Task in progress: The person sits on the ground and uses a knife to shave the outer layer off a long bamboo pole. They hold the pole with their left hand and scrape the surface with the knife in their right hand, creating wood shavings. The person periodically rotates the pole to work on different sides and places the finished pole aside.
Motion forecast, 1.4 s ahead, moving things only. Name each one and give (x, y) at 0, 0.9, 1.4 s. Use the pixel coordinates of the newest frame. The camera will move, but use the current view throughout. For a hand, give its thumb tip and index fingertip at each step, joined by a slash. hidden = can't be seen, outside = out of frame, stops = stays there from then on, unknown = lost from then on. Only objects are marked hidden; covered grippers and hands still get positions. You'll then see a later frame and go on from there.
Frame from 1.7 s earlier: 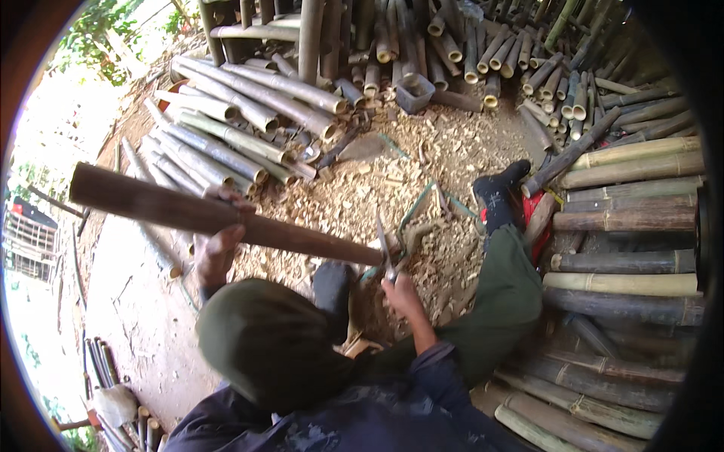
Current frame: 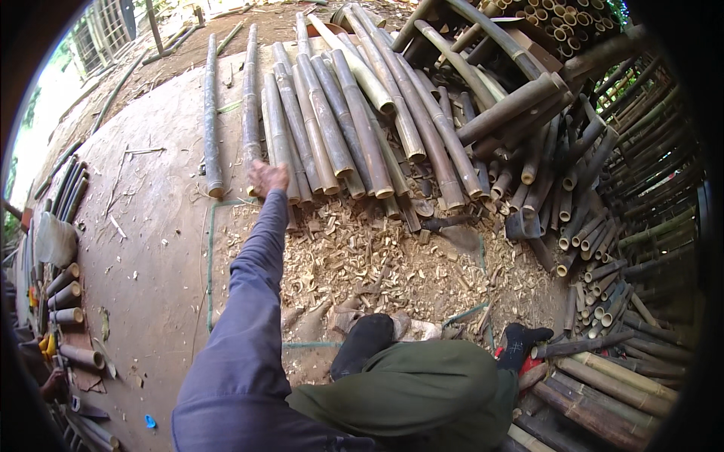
long grey-brown bamboo pole: (251, 107) (248, 120) (310, 177)
left hand: (281, 167)/(260, 163) (250, 190)/(262, 188) (408, 338)/(423, 320)
right hand: (441, 377)/(451, 376) (435, 328)/(443, 319) (422, 329)/(438, 282)

